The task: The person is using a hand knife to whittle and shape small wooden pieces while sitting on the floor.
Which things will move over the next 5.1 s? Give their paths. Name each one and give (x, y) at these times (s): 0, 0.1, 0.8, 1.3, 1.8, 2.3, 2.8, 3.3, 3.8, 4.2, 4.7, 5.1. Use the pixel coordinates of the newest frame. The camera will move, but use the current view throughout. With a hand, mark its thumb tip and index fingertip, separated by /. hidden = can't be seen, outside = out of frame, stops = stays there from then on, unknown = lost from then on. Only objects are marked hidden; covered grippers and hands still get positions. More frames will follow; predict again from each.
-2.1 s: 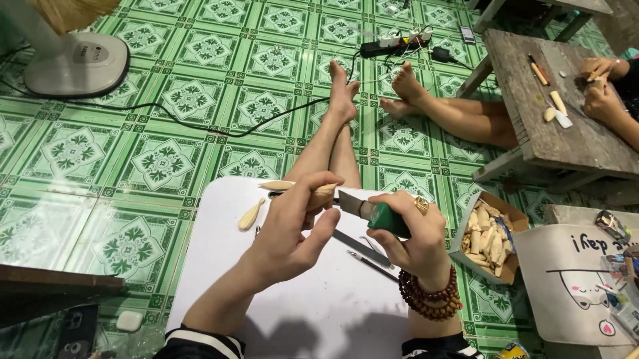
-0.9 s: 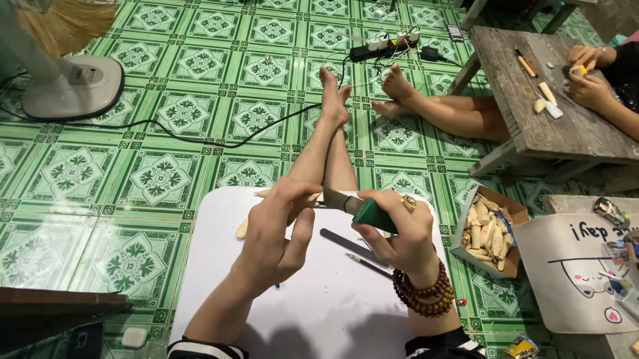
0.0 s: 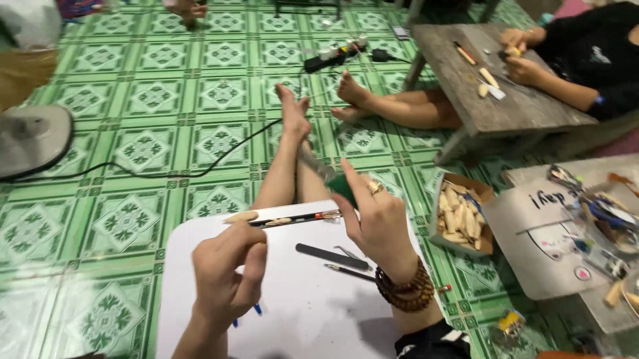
green-handled utility knife: (337, 184) (353, 179) (300, 252) (300, 247) (319, 226) (316, 248) (312, 253) (315, 241) (308, 245) (306, 241) (310, 227) (324, 225)
small tapered wooden piece: hidden hidden hidden hidden hidden hidden (255, 256) (245, 252) (251, 245) (263, 252) (255, 243) (261, 243)
left hand: (257, 243)/(264, 253) (259, 242)/(263, 255) (258, 254)/(282, 222) (278, 255)/(290, 229) (254, 244)/(265, 233) (259, 250)/(266, 244) (279, 247)/(290, 239) (263, 242)/(273, 238) (266, 239)/(277, 215) (287, 249)/(287, 213) (278, 239)/(273, 230) (284, 239)/(285, 217)
right hand: (334, 196)/(344, 158) (347, 193)/(359, 158) (303, 268)/(305, 219) (305, 264)/(305, 215) (312, 239)/(327, 201) (310, 270)/(297, 228) (307, 276)/(293, 238) (309, 262)/(295, 225) (302, 264)/(292, 224) (302, 260)/(295, 218) (306, 242)/(319, 200) (312, 237)/(317, 201)

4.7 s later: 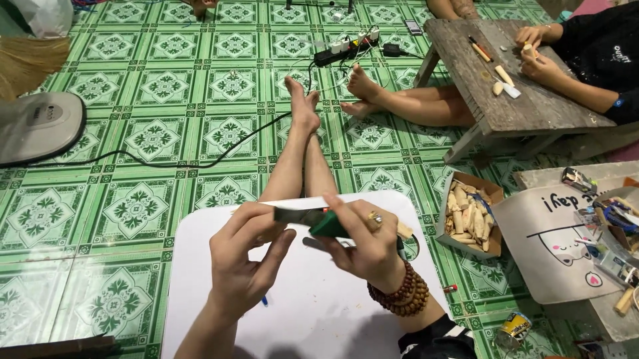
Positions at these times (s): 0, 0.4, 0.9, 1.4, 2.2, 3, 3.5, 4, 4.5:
green-handled utility knife: (321, 221) (336, 219) (326, 234) (337, 222) (331, 226) (337, 218) (329, 229) (363, 202) (327, 230)
small tapered wooden piece: (266, 235) (272, 235) hidden hidden (267, 245) (272, 234) (268, 240) (265, 238) (285, 234)
left hand: (289, 232)/(284, 223) (295, 232)/(297, 210) (280, 236)/(291, 208) (291, 232)/(286, 213) (299, 238)/(290, 226) (289, 235)/(288, 212) (298, 242)/(289, 222) (294, 237)/(283, 222) (309, 241)/(302, 225)
right hand: (317, 236)/(331, 195) (323, 231)/(329, 195) (322, 250)/(322, 209) (329, 237)/(336, 196) (322, 241)/(331, 199) (324, 231)/(325, 195) (320, 242)/(320, 210) (354, 220)/(358, 181) (318, 242)/(319, 210)

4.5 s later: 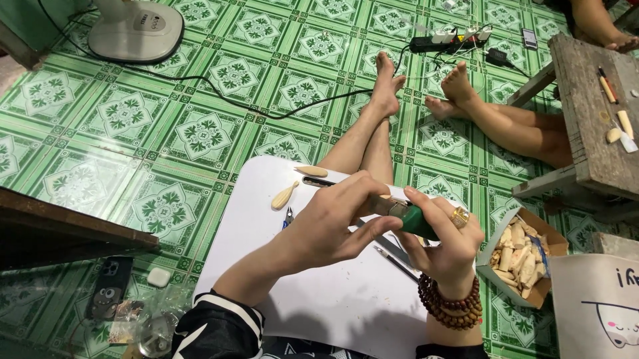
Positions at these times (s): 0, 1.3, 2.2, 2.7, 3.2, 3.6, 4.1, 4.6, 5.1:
green-handled utility knife: (409, 215) (404, 244) (419, 218) (409, 215) (411, 213) (409, 215) (408, 215) (408, 213) (418, 208)
small tapered wooden piece: (373, 203) hidden (360, 195) (360, 201) (358, 201) (360, 201) (357, 203) (356, 201) (362, 192)
left hand: (397, 219)/(394, 201) (373, 207)/(385, 200) (378, 205)/(385, 184) (388, 218)/(394, 192) (388, 213)/(393, 194) (389, 215)/(394, 194) (388, 215)/(392, 195) (391, 213)/(391, 192) (378, 197)/(384, 183)
right hand: (396, 223)/(407, 193) (396, 263)/(397, 217) (411, 233)/(421, 192) (400, 231)/(411, 191) (404, 224)/(421, 188) (402, 227)/(416, 189) (399, 226)/(417, 190) (400, 223)/(421, 189) (407, 218)/(428, 185)

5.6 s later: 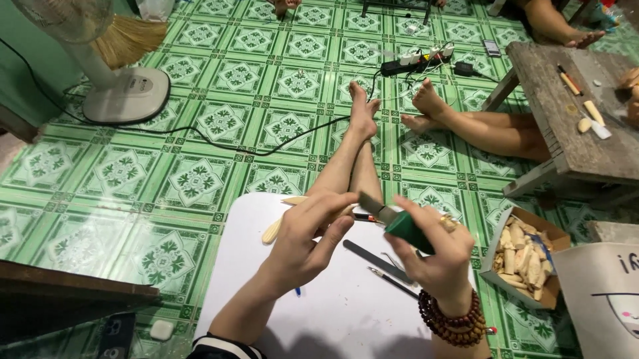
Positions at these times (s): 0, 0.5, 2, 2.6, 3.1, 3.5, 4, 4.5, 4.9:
green-handled utility knife: (395, 221) (374, 231) (370, 229) (371, 236) (387, 241) (389, 239) (372, 233) (399, 212) (392, 216)
small tapered wooden piece: (334, 214) (322, 226) hidden hidden (340, 230) (330, 230) (317, 227) (327, 207) (332, 209)
left hand: (350, 220)/(357, 198) (345, 222)/(359, 201) (330, 223)/(333, 221) (341, 230)/(339, 230) (356, 241)/(368, 227) (345, 233)/(351, 223) (343, 232)/(350, 199) (337, 217)/(341, 189) (343, 215)/(350, 204)
right hand: (388, 234)/(399, 202) (372, 245)/(381, 205) (366, 242)/(380, 200) (365, 248)/(376, 204) (373, 238)/(375, 227) (375, 244)/(381, 230) (367, 250)/(363, 212) (387, 224)/(406, 196) (382, 233)/(396, 200)

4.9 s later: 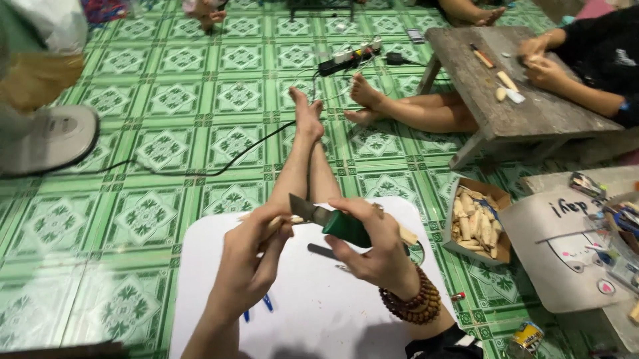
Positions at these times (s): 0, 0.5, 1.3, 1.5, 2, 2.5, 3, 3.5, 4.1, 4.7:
green-handled utility knife: (332, 220) (316, 235) (321, 232) (320, 229) (348, 216) (318, 239) (318, 228) (316, 231) (330, 222) (343, 221)
small tapered wooden piece: (274, 225) (276, 225) (281, 224) (282, 224) (273, 229) (281, 219) (286, 218) (288, 215) (283, 228) (276, 237)
left hand: (286, 228)/(290, 217) (290, 241)/(293, 208) (292, 238)/(289, 206) (292, 233)/(289, 209) (288, 229)/(286, 215) (295, 245)/(291, 198) (299, 238)/(289, 232) (301, 236)/(292, 209) (302, 234)/(294, 230) (286, 246)/(283, 232)
right hand: (326, 239)/(333, 203) (322, 246)/(319, 213) (318, 244)/(318, 212) (315, 238)/(320, 209) (343, 230)/(347, 200) (316, 251)/(317, 219) (317, 242)/(321, 209) (314, 243)/(315, 214) (323, 230)/(335, 204) (339, 240)/(341, 205)

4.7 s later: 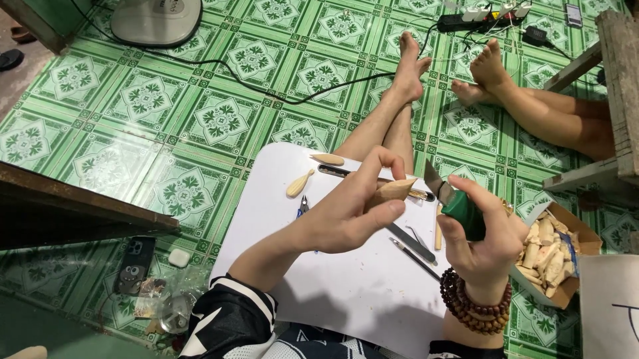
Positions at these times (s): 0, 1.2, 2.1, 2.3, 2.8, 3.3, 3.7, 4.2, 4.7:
green-handled utility knife: (454, 201) (424, 208) (428, 205) (426, 210) (424, 209) (426, 206) (425, 209) (425, 204) (426, 200)
small tapered wooden piece: (392, 190) (390, 188) (376, 181) (374, 180) (388, 184) (389, 186) (392, 187) (395, 183) (394, 179)
left hand: (403, 204)/(399, 188) (413, 224)/(394, 196) (401, 209)/(380, 197) (399, 218)/(375, 192) (409, 219)/(380, 198) (415, 213)/(390, 206) (415, 220)/(387, 204) (419, 211)/(396, 201) (417, 208)/(401, 188)
right hand: (444, 219)/(456, 183) (416, 224)/(427, 186) (423, 221)/(435, 184) (421, 224)/(432, 187) (422, 225)/(428, 185) (414, 219)/(431, 183) (417, 225)/(426, 187) (412, 217)/(432, 183) (416, 214)/(433, 180)

